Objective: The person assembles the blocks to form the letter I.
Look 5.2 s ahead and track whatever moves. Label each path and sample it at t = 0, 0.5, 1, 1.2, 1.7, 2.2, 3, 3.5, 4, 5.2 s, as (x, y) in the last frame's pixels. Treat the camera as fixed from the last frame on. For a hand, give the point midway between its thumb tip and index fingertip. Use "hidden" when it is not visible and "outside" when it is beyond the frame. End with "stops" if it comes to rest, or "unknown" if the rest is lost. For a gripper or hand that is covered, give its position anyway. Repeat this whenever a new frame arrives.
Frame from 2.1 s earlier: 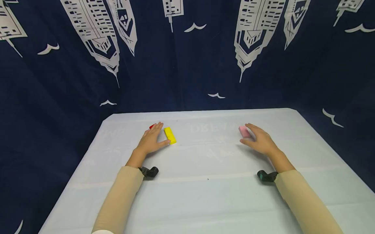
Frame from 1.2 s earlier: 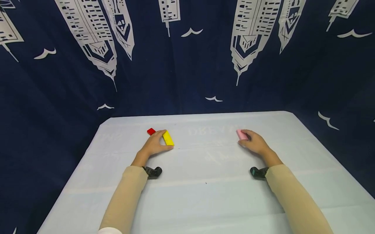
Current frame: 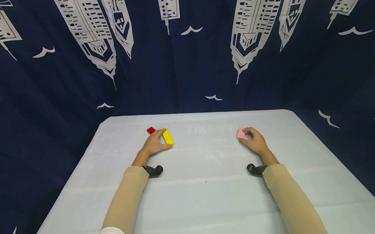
long yellow block: (168, 137) (168, 137) (174, 137) (177, 137) (184, 137) (192, 140) (202, 147) (203, 151) stops
left hand: (173, 138) (173, 138) (179, 138) (182, 138) (189, 138) (197, 140) (207, 148) stops

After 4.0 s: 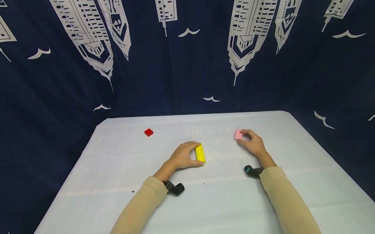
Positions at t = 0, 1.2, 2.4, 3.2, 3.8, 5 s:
pink rectangular block: (238, 135) (237, 138) (223, 143) (215, 148) (210, 153) (205, 168)
right hand: (244, 136) (243, 138) (228, 145) (221, 151) (216, 156) (211, 170)

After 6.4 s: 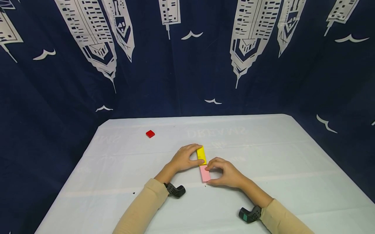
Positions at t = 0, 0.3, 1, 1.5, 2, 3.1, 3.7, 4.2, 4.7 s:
right hand: (210, 177) (210, 177) (210, 176) (210, 174) (209, 173) (207, 165) stops

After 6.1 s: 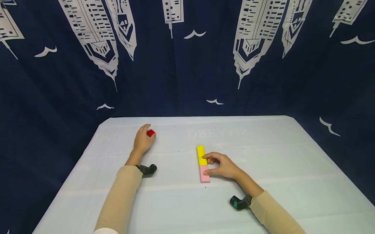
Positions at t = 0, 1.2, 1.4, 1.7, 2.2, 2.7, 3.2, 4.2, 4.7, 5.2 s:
small red square block: (151, 133) (155, 133) (160, 131) (166, 130) (176, 132) (187, 133) (192, 135) (196, 140) (198, 141) (199, 141)
left hand: (156, 129) (158, 132) (163, 131) (170, 130) (180, 132) (189, 133) (195, 135) (199, 139) (201, 141) (202, 141)

